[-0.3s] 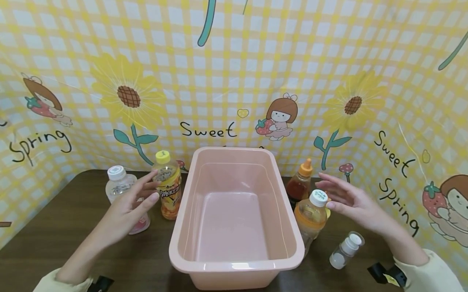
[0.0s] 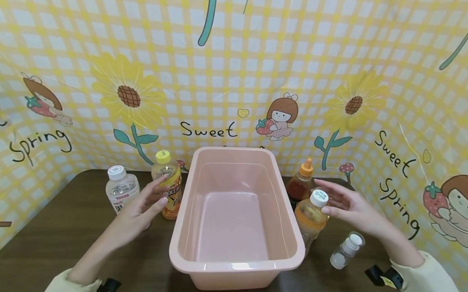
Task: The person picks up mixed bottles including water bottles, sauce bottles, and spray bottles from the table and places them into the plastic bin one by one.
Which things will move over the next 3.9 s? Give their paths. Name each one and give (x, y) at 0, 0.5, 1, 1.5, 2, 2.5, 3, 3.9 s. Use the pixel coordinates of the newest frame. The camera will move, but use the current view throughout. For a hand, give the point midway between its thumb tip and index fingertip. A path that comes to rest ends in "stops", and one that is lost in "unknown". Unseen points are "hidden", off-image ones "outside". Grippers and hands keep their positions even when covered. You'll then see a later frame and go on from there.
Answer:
orange-labeled drink bottle with white cap: (310, 222) (311, 222) (311, 221) (319, 216) (328, 205) (336, 194) (344, 179) (334, 160)
left hand: (161, 186) (171, 192) (178, 195) (182, 196) (183, 197) stops
right hand: (309, 192) (306, 197) (309, 195) (319, 183) (332, 167) (343, 153) (360, 136) (362, 114)

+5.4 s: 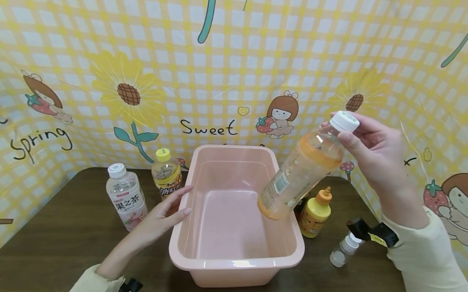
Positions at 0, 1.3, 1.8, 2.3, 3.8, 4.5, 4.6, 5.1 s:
orange-labeled drink bottle with white cap: (303, 170) (285, 189) (279, 197) (275, 206) (263, 225) (263, 228) (263, 228) (264, 232)
right hand: (325, 125) (300, 148) (289, 159) (283, 170) (261, 195) (260, 202) (260, 202) (262, 207)

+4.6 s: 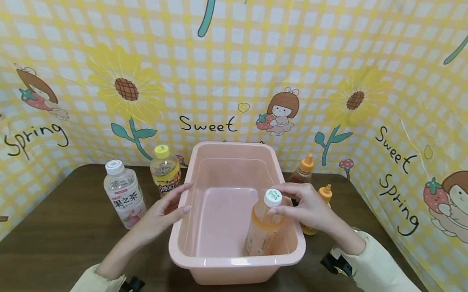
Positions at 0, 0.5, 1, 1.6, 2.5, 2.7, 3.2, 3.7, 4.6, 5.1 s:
orange-labeled drink bottle with white cap: (263, 226) (264, 230) (267, 234) (270, 238) stops
right hand: (260, 200) (262, 205) (264, 213) (266, 221) (273, 217) (277, 208) (292, 191) (310, 188) (339, 200) (346, 213)

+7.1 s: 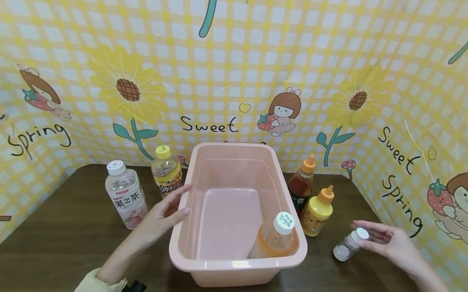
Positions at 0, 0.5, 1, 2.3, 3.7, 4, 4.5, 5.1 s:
small clear spray bottle: (351, 244) (355, 233) (359, 224) (358, 197) (343, 179) (339, 177) (325, 172) (309, 170)
right hand: (345, 230) (350, 218) (354, 207) (360, 177) (350, 160) (345, 157) (330, 152) (312, 150)

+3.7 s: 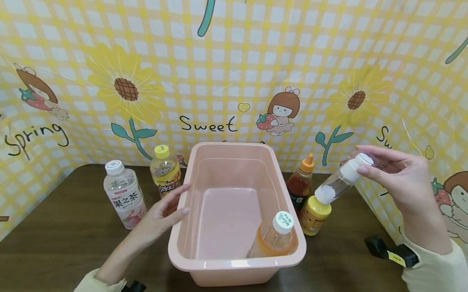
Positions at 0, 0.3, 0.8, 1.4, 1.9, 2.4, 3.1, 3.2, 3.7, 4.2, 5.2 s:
small clear spray bottle: (342, 178) (338, 177) (324, 172) (308, 170) (295, 173) (286, 178) (281, 184) (279, 186) (272, 192) (269, 195) (265, 204)
right hand: (349, 159) (344, 157) (329, 152) (311, 150) (297, 154) (287, 160) (281, 165) (278, 167) (269, 176) (263, 180) (255, 193)

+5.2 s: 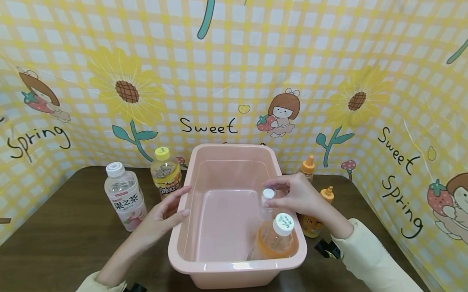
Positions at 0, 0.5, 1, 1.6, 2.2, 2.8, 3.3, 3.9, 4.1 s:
small clear spray bottle: (265, 205) (264, 210) (262, 215) (262, 218) (262, 218) (263, 222) stops
right hand: (255, 195) (253, 204) (254, 211) (255, 212) (253, 213) (256, 211) (260, 195) (267, 187) (271, 186)

